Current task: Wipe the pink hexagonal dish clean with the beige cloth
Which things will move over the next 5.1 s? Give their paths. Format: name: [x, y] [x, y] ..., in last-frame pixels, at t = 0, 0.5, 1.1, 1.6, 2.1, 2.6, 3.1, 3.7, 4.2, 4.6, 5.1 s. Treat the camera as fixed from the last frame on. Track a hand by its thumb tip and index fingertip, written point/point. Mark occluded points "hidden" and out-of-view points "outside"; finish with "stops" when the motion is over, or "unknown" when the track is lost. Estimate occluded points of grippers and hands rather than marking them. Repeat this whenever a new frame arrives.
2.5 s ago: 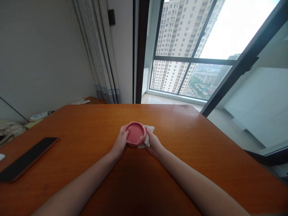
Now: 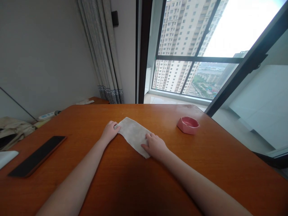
beige cloth: [135, 136] [142, 130] [141, 131] [140, 131] [140, 130] [139, 131] [136, 132] [167, 143] [195, 147] [198, 148] [198, 148]
left hand: [120, 126]/[118, 127] [125, 128]/[123, 130] [121, 131]/[120, 132] [127, 127]/[129, 122] [123, 129]/[118, 130] [130, 128]/[131, 121] [146, 139]/[148, 132] [140, 134]/[142, 136] [142, 139]/[143, 142] [139, 144]/[143, 142] [140, 144]/[143, 143]
right hand: [144, 141]/[146, 137] [160, 131]/[163, 126] [159, 129]/[157, 124] [148, 131]/[148, 124] [149, 134]/[153, 126] [146, 136]/[146, 130] [150, 132]/[146, 128] [173, 147]/[177, 148] [197, 148]/[196, 146] [139, 141]/[131, 135] [140, 140]/[132, 135]

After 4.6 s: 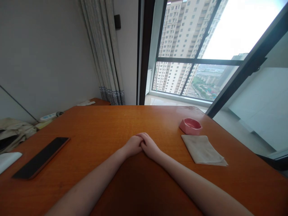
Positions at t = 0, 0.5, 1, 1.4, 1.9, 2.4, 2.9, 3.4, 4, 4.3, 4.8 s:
pink hexagonal dish: [191, 127] [191, 127] [191, 127] [191, 127] [191, 127] [188, 126] [153, 127] [127, 121] [108, 121] [109, 122] [111, 122]
beige cloth: [203, 150] [203, 150] [203, 150] [203, 150] [203, 150] [203, 150] [203, 150] [203, 150] [201, 149] [183, 150] [136, 148]
left hand: [143, 145]/[147, 144] [143, 145]/[146, 145] [144, 145]/[147, 144] [143, 145]/[147, 145] [144, 145]/[146, 146] [145, 145]/[145, 146] [145, 139]/[147, 130] [131, 129]/[129, 128] [115, 125]/[113, 123] [116, 126]/[113, 123] [155, 153]/[157, 143]
right hand: [143, 143]/[135, 136] [144, 142]/[136, 137] [145, 142]/[136, 137] [145, 142]/[137, 138] [146, 139]/[141, 128] [181, 127]/[186, 127] [152, 136]/[154, 135] [162, 130]/[160, 128] [188, 139]/[184, 135] [174, 141]/[171, 139] [159, 128]/[158, 124]

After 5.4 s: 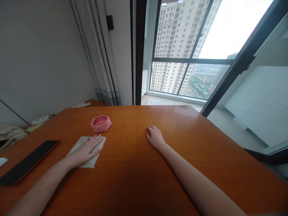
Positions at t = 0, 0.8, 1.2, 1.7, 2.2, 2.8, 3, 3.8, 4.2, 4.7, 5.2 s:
pink hexagonal dish: [101, 124] [101, 124] [101, 124] [101, 124] [102, 123] [110, 123] [132, 129] [139, 133] [142, 131] stops
beige cloth: [87, 151] [83, 152] [83, 152] [83, 152] [83, 152] [83, 152] [83, 152] [83, 152] [87, 150] [111, 155] [154, 118]
left hand: [102, 149]/[104, 137] [144, 140]/[146, 137] [145, 140]/[146, 138] [145, 140]/[146, 138] [111, 128]/[110, 121] [114, 130]/[111, 128] [131, 139]/[130, 137] [137, 142]/[138, 128] [83, 141]/[82, 132] [111, 141]/[114, 121] [125, 134]/[125, 132]
right hand: [148, 133]/[146, 130] [144, 136]/[139, 132] [146, 135]/[139, 133] [146, 136]/[139, 133] [144, 135]/[142, 128] [143, 132]/[142, 126] [145, 129]/[143, 124] [146, 130]/[143, 123] [149, 129]/[146, 121] [143, 130]/[144, 118] [156, 125]/[151, 123]

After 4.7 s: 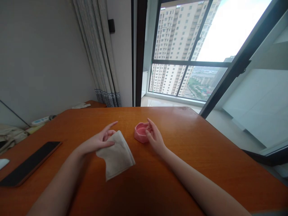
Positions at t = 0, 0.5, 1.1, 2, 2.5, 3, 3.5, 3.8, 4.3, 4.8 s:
pink hexagonal dish: [143, 132] [143, 132] [141, 130] [134, 128] stops
beige cloth: [116, 154] [157, 120] [145, 130] [140, 133] stops
left hand: [114, 142]/[117, 122] [127, 135]/[127, 132] [132, 130]/[133, 129] [135, 131]/[130, 126] [135, 133]/[129, 126] [135, 131]/[128, 124] [135, 132]/[128, 124] [134, 132]/[131, 122] stops
right hand: [145, 131]/[146, 119] [157, 126]/[153, 124] [142, 139]/[141, 137] [138, 140]/[137, 141] [138, 140]/[137, 141] [138, 139]/[138, 140] [140, 138]/[139, 139] stops

